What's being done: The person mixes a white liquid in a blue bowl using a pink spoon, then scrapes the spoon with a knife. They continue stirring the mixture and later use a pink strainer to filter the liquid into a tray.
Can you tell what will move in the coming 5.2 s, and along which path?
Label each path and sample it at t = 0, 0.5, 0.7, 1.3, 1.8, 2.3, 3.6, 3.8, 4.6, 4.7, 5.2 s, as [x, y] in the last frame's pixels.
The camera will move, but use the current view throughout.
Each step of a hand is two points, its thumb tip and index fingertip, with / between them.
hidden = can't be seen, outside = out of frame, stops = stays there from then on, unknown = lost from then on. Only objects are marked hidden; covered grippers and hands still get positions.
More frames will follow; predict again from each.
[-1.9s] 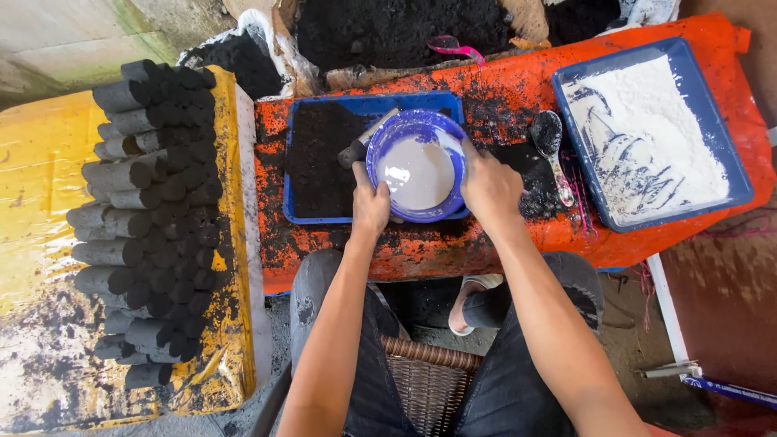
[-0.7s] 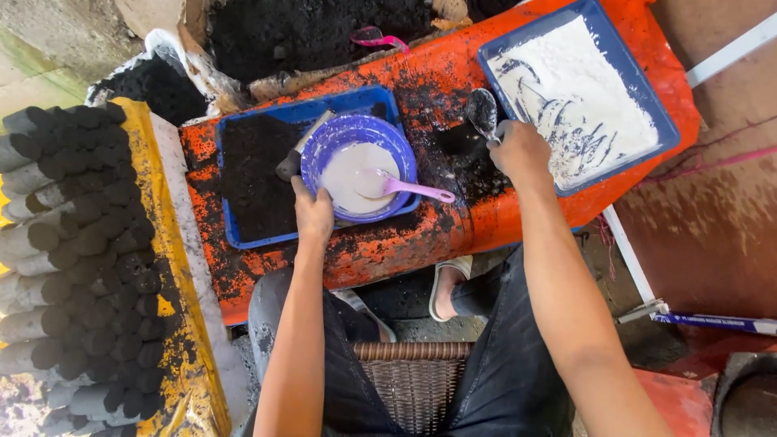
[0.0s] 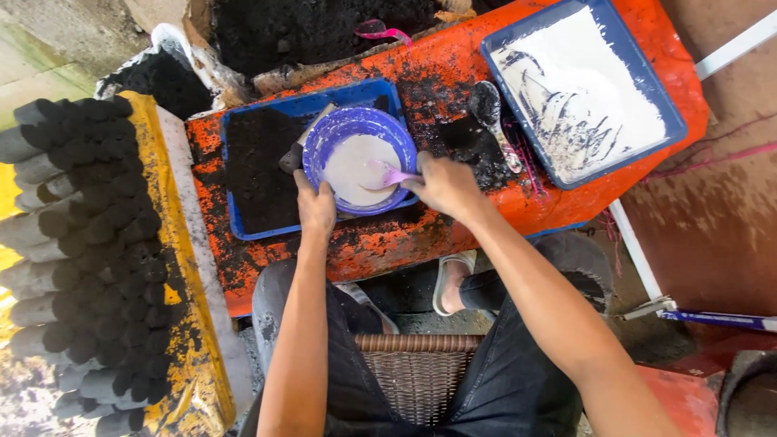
pink perforated plastic spoon: [398, 177] [398, 173] [399, 171] [396, 142] [400, 130] [363, 161] [369, 184] [369, 184] [347, 182] [346, 182] [362, 179]
left hand: [326, 188]/[298, 172] [324, 185]/[301, 170] [323, 184]/[301, 169] [324, 183]/[297, 170] [326, 182]/[303, 174] [360, 178]/[365, 181] [370, 192]/[379, 223] [374, 194]/[380, 224] [350, 188]/[367, 205] [345, 186]/[362, 201] [362, 187]/[377, 200]
right hand: [405, 187]/[420, 177] [413, 177]/[410, 172] [426, 170]/[421, 161] [430, 152]/[422, 142] [425, 154]/[419, 143] [365, 181]/[363, 178] [369, 162]/[376, 173] [371, 159]/[376, 174] [359, 160]/[365, 169] [358, 163]/[365, 169] [369, 156]/[375, 170]

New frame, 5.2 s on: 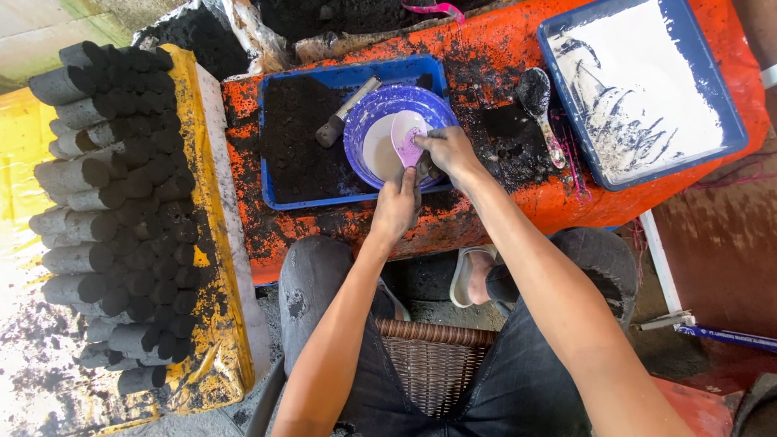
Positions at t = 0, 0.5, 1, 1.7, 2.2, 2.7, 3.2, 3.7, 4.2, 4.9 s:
pink perforated plastic spoon: [409, 158] [410, 158] [406, 159] [420, 168] [406, 161] [417, 170] [414, 174] [398, 167] stops
left hand: [408, 166]/[421, 182] [409, 170]/[418, 181] [405, 170]/[420, 178] [422, 182]/[424, 181] [405, 169]/[423, 186] [418, 180]/[426, 198] [411, 185]/[423, 197] [399, 177]/[417, 190] [405, 181]/[420, 194] [397, 178]/[406, 186]
right hand: [415, 136]/[419, 151] [418, 117]/[418, 143] [397, 147]/[404, 148] [407, 128]/[415, 146] [409, 138]/[415, 140] [415, 137]/[420, 152] [413, 130]/[421, 153] [403, 155]/[404, 165] [411, 147]/[422, 159] [416, 139]/[426, 138]

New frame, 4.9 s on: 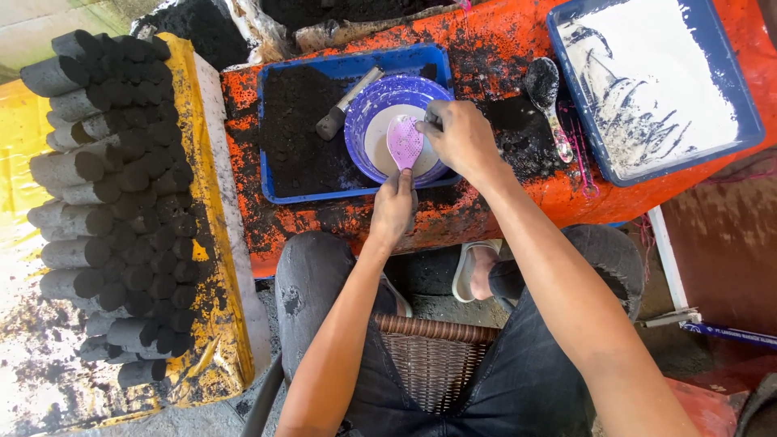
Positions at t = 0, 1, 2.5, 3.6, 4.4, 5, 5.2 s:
pink perforated plastic spoon: [404, 161] [400, 148] [403, 144] [402, 146] [403, 153] stops
left hand: [399, 170]/[408, 179] [403, 179]/[412, 182] [409, 174]/[415, 182] [410, 171]/[415, 185] [411, 173]/[416, 182] stops
right hand: [418, 130]/[429, 129] [387, 159]/[395, 148] [397, 150]/[407, 129] [397, 148]/[412, 133] [400, 137]/[411, 129] [404, 143]/[418, 134] [405, 152]/[416, 148]

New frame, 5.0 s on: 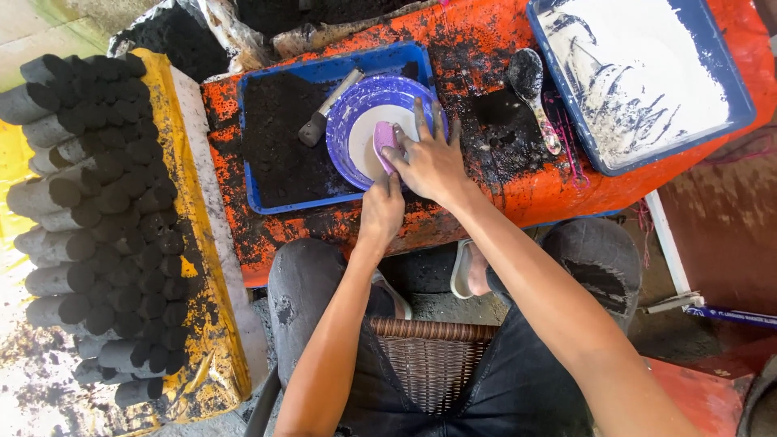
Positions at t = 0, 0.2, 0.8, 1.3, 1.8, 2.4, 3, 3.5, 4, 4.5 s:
right hand: [382, 148]/[398, 137] [384, 157]/[397, 151] [381, 164]/[403, 150] [385, 135]/[395, 125] [380, 162]/[389, 151] [382, 172]/[386, 164] [375, 183]/[379, 154] [365, 189]/[371, 154] [366, 185]/[369, 150] [371, 144]/[391, 110]

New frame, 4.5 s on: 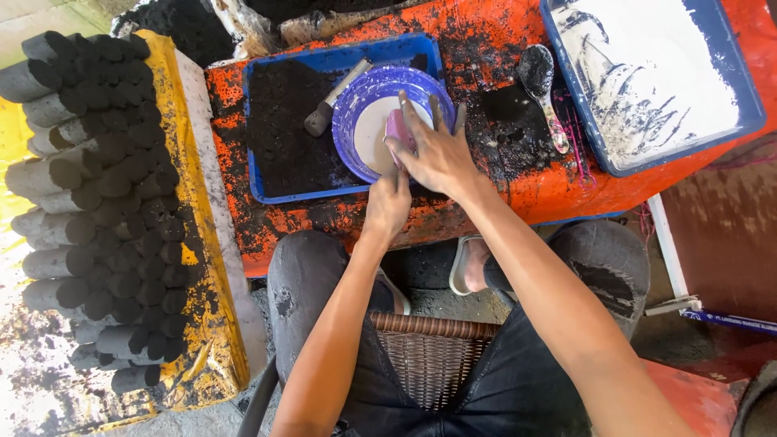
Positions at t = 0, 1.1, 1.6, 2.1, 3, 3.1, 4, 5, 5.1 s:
pink perforated plastic spoon: [396, 141] [382, 137] [386, 134] [388, 137] [406, 152] [404, 151] [410, 152] stops
left hand: [404, 171]/[412, 180] [381, 146]/[389, 165] [386, 151]/[393, 162] [391, 140]/[403, 166] [410, 164]/[417, 188] [409, 163]/[418, 182] stops
right hand: [382, 135]/[402, 100] [414, 158]/[412, 123] [428, 176]/[405, 144] [421, 168]/[402, 124] [428, 158]/[415, 121] [426, 165]/[414, 126] [428, 164]/[426, 122] [428, 161]/[432, 120] [430, 159]/[435, 119]

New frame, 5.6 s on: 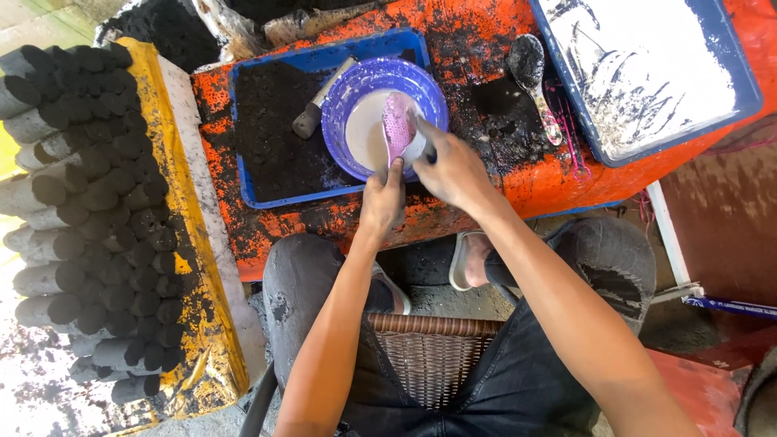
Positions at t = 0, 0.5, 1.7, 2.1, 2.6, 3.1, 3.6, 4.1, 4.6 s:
pink perforated plastic spoon: [396, 146] [399, 149] [382, 145] [387, 148] [391, 150] [368, 136] [343, 134] [390, 134] [544, 45]
left hand: [397, 161]/[406, 174] [396, 164]/[405, 184] [386, 155]/[394, 179] [391, 159]/[396, 185] [394, 162]/[399, 186] [373, 146]/[381, 171] [351, 142]/[356, 170] [403, 155]/[415, 163] [380, 152]/[399, 163]
right hand: [419, 159]/[422, 114] [415, 158]/[419, 112] [408, 193]/[405, 131] [410, 175]/[409, 117] [420, 155]/[415, 96] [423, 162]/[411, 139] [419, 121]/[426, 130] [386, 141]/[388, 151] [551, 48]/[541, 57]

